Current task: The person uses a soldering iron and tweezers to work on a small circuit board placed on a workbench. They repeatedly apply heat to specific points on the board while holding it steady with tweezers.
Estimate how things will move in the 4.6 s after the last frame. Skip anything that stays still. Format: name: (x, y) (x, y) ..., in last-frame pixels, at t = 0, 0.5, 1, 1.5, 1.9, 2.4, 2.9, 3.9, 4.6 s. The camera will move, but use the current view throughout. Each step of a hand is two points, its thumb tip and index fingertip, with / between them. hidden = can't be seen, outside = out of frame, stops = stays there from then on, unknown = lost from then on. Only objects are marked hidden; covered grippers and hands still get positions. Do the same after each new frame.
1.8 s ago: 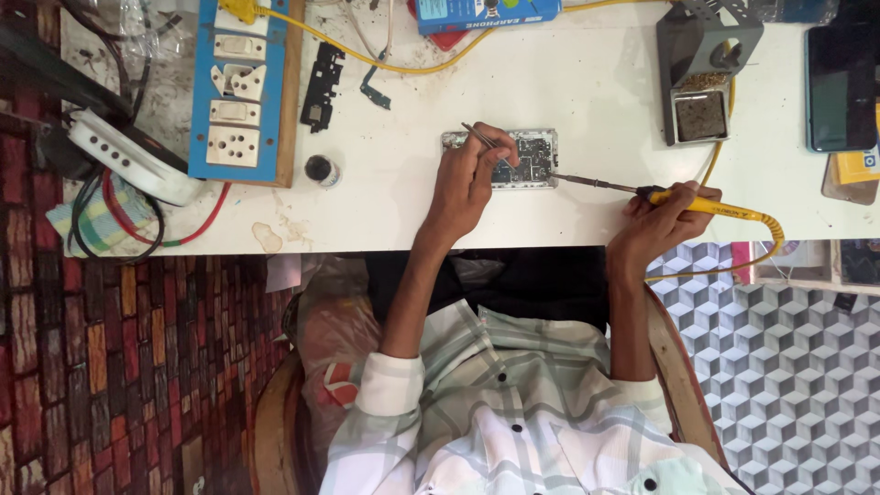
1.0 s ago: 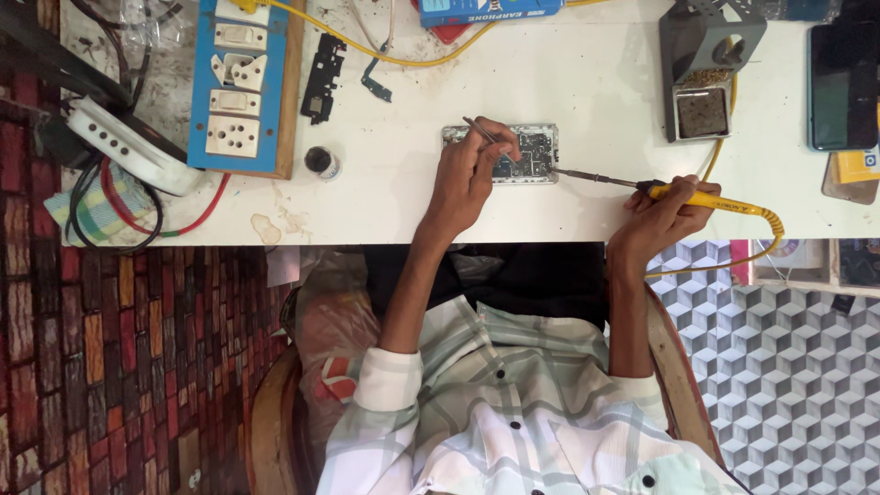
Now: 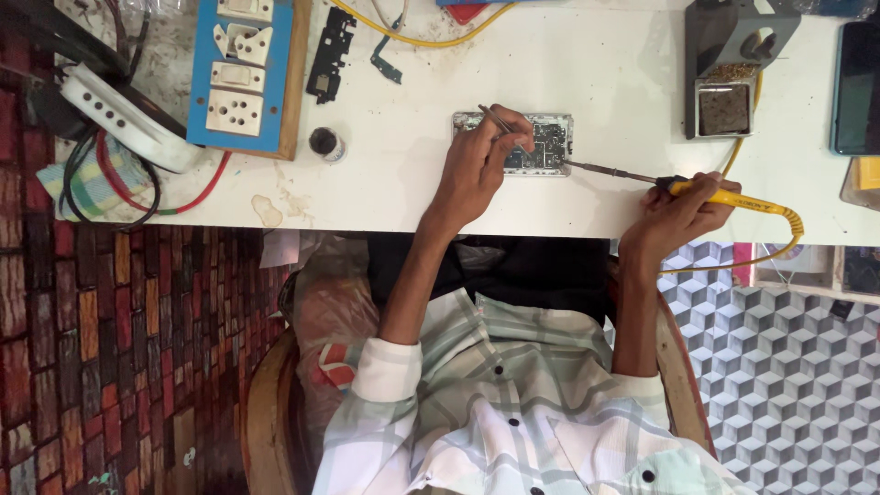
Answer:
yellow soldering iron: (679, 187) (679, 183) (680, 182) (672, 187) (683, 185) (685, 181) (692, 189) (682, 183) (697, 174)
right hand: (718, 176)/(700, 183) (717, 174)/(701, 181) (721, 172)/(699, 184) (711, 170)/(696, 182) (726, 175)/(705, 184) (732, 181)/(712, 187) (722, 191)/(710, 192) (724, 168)/(706, 177) (733, 163)/(719, 171)

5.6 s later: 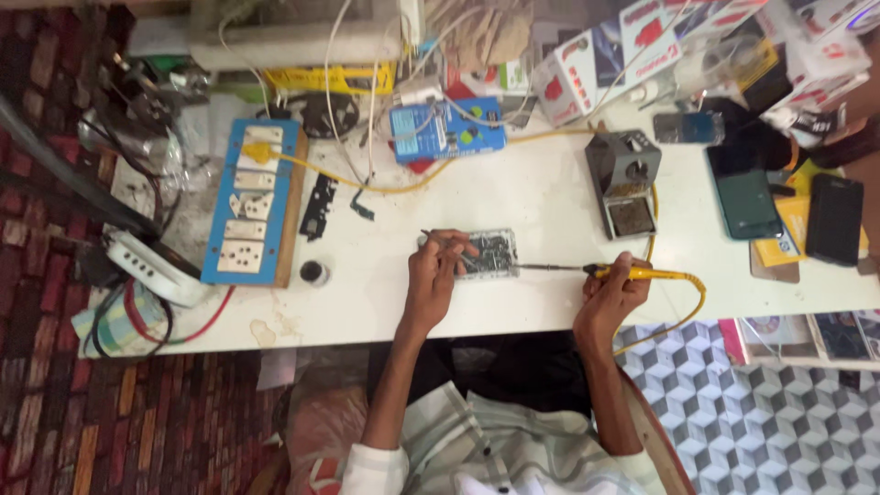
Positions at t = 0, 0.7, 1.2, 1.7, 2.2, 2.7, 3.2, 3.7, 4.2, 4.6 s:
left hand: (458, 242)/(467, 237) (461, 250)/(462, 255) (462, 250)/(468, 251) (465, 252)/(472, 254) (466, 251)/(467, 257) (463, 251)/(467, 254) (466, 252)/(464, 260) (465, 252)/(472, 255) (467, 254)/(467, 261) (467, 253)/(466, 264)

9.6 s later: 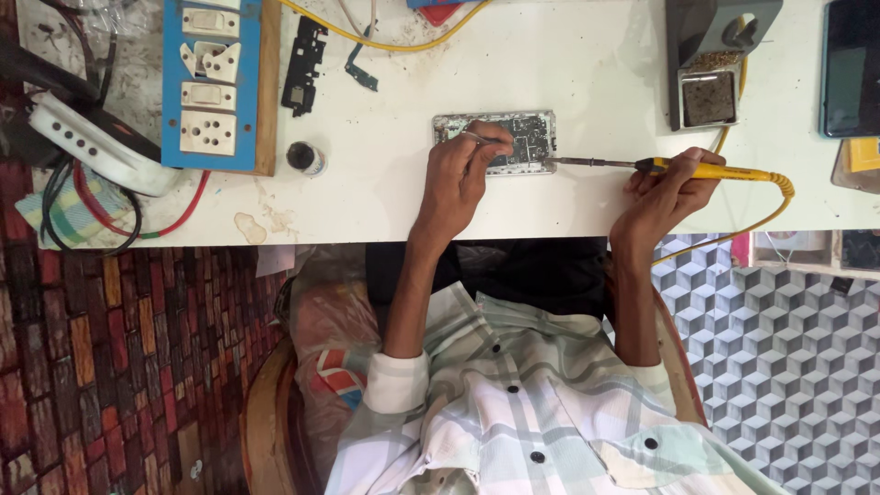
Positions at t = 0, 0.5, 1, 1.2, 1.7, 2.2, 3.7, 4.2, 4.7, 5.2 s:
yellow soldering iron: (661, 166) (669, 166) (657, 158) (655, 157) (652, 151) stops
right hand: (699, 152)/(684, 154) (705, 154)/(693, 156) (691, 147)/(677, 155) (688, 142)/(674, 153) (680, 134)/(665, 148) (680, 131)/(663, 147) (672, 128)/(661, 132) (676, 130)/(665, 135) stops

